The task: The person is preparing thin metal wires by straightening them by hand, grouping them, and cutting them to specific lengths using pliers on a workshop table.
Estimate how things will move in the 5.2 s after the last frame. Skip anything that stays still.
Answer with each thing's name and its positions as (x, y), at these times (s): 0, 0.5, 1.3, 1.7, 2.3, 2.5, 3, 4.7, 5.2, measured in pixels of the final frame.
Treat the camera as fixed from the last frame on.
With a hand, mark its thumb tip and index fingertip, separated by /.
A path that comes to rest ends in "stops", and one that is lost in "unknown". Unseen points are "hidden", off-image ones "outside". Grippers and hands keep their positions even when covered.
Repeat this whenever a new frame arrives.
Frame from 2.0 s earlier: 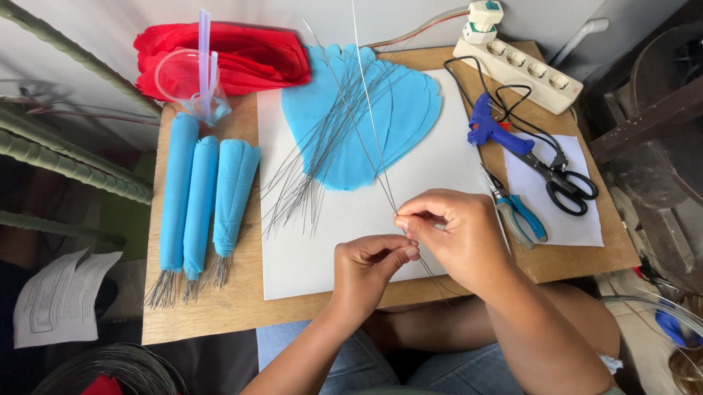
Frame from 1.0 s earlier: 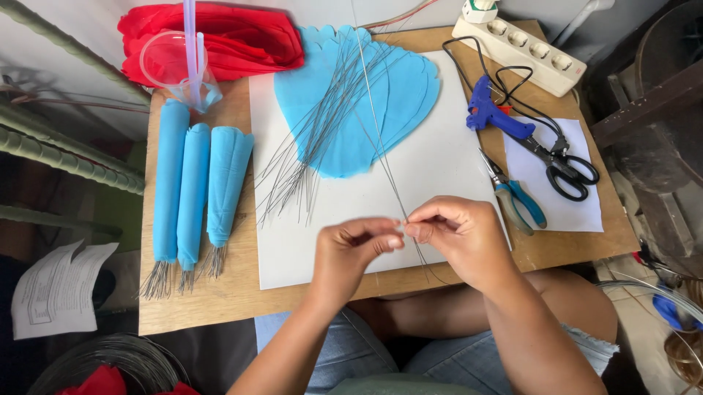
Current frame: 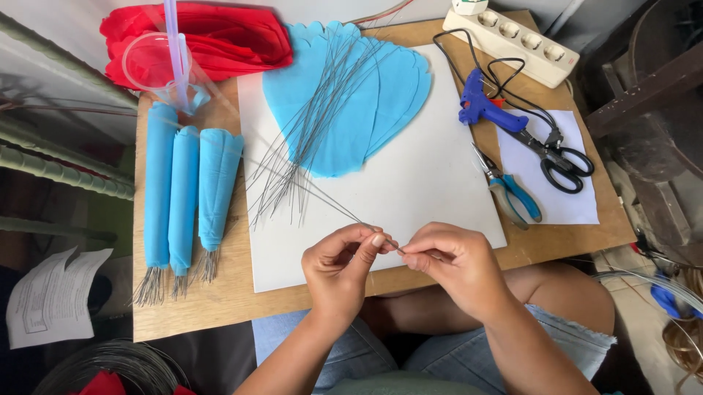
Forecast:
thin metal wire strands: (335, 205) (378, 284) (409, 268) (415, 252) (379, 244) (383, 240) (429, 265) (327, 342) (325, 338)
blue-handled needle-nose pliers: (503, 184) (503, 184) (503, 184) (503, 184) (491, 223) (452, 280) (477, 288) (478, 304) (484, 302)
left hand: (385, 237)/(384, 237) (442, 370)/(428, 341) (404, 274)/(414, 275) (405, 256)/(413, 260) (372, 249)/(382, 251) (375, 244)/(386, 247) (424, 264)/(434, 271) (443, 311)/(452, 311) (438, 298)/(439, 312)
right hand: (404, 256)/(400, 255) (448, 270)/(439, 282) (443, 245)/(438, 252) (525, 244)/(525, 247) (495, 238)/(502, 244) (464, 294)/(453, 299) (481, 302)/(470, 286) (494, 341)/(463, 333) unknown

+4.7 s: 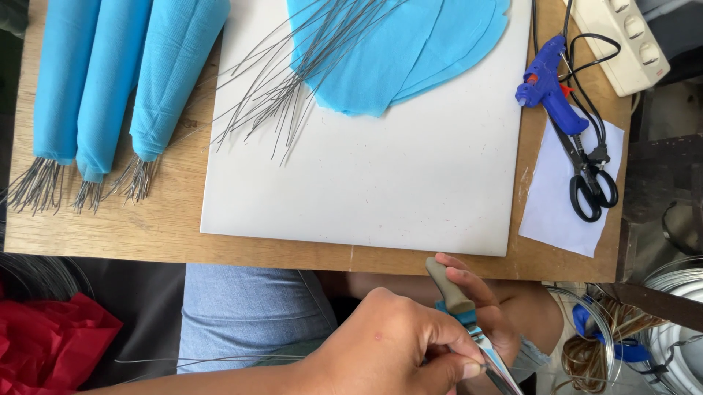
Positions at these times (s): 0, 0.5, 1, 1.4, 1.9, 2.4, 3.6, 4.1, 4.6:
thin metal wire strands: (297, 357) (297, 353) (298, 340) (305, 310) (447, 286) (477, 300) (503, 350) (501, 338) (499, 345)
blue-handled needle-nose pliers: (470, 325) (474, 321) (477, 318) (451, 300) (451, 293) (459, 292) (481, 332) (490, 324) (499, 331)
left hand: (466, 362)/(480, 369) (465, 346)/(467, 370) (460, 327)/(459, 347) (446, 293)/(447, 313) (451, 289)/(453, 299) (474, 300)/(474, 310) (478, 346)/(510, 370) (479, 340)/(506, 338) (477, 347)/(496, 342)

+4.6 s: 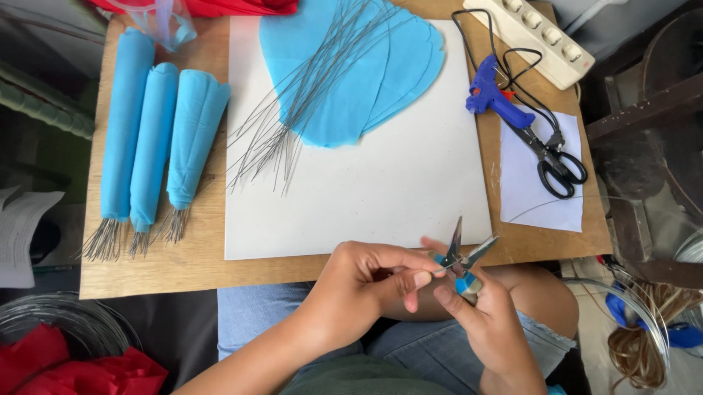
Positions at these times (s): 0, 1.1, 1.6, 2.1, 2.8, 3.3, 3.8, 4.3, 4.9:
thin metal wire strands: (444, 270) (302, 307) (304, 302) (307, 307) (311, 294) (319, 289) (308, 300) (292, 316) (309, 280)
blue-handled needle-nose pliers: (460, 274) (450, 288) (458, 285) (463, 287) (472, 283) (476, 283) (469, 285) (430, 286) (460, 280)
left hand: (427, 273)/(444, 270) (440, 315)/(458, 308) (438, 313)/(458, 308) (443, 330)/(459, 324) (450, 332)/(459, 323) (452, 318)/(468, 319) (445, 323)/(464, 309) (426, 319)/(455, 310) (424, 310)/(449, 309)
right hand: (436, 287)/(424, 252) (442, 306)/(425, 262) (440, 295)/(441, 251) (444, 294)/(457, 262) (449, 296)/(466, 268) (448, 300)/(468, 270) (448, 315)/(436, 272) (428, 321)/(428, 273) (436, 302)/(452, 266)

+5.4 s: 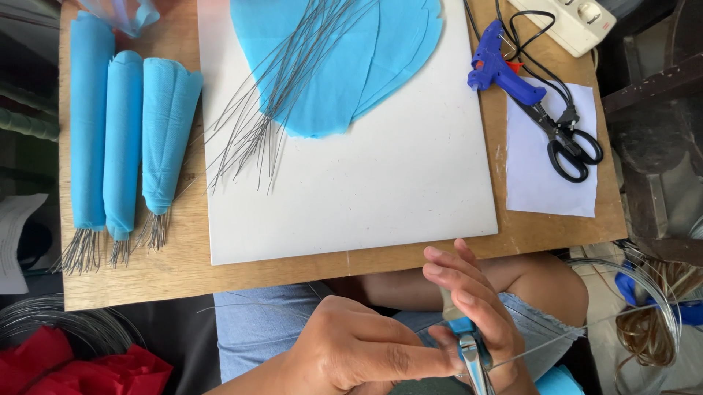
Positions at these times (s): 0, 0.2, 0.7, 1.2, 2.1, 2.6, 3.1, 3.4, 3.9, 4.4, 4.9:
thin metal wire strands: (291, 311) (289, 309) (283, 312) (269, 344) (294, 265) (272, 273) (256, 289) (242, 280) (232, 288) (233, 287) (226, 290)
blue-handled needle-nose pliers: (465, 334) (467, 335) (465, 331) (436, 255) (457, 165) (463, 175) stops
left hand: (424, 355)/(458, 359) (422, 362)/(458, 362) (415, 352)/(452, 354) (412, 266)/(429, 255) (387, 246)/(397, 242) (380, 260)/(398, 254) (368, 274)/(393, 282) (354, 293)/(405, 291) (341, 282)/(389, 283) (345, 277)/(389, 276) (357, 277)/(369, 273)
right hand: (437, 331)/(457, 298) (436, 331)/(458, 299) (435, 326)/(450, 296) (411, 255)/(419, 253) (445, 180)/(475, 176) (466, 232)/(465, 213) (428, 273)/(431, 287) (425, 291)/(427, 302) (416, 279)/(416, 289) (413, 277)/(407, 284) (405, 269)/(402, 266)

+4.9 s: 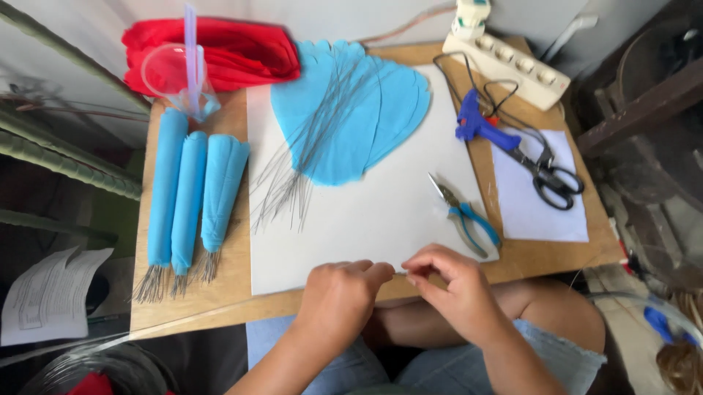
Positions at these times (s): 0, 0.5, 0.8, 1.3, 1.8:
thin metal wire strands: (269, 296) (309, 304) (386, 273) (385, 272) (403, 246)
left hand: (371, 287)/(381, 283) (385, 287)/(395, 284) (363, 290)/(382, 285) (382, 279)/(397, 284) (378, 280)/(398, 285)
right hand: (409, 276)/(405, 272) (407, 275)/(408, 280) (463, 248)/(459, 252) (452, 220)/(444, 224) (468, 177)/(463, 183)

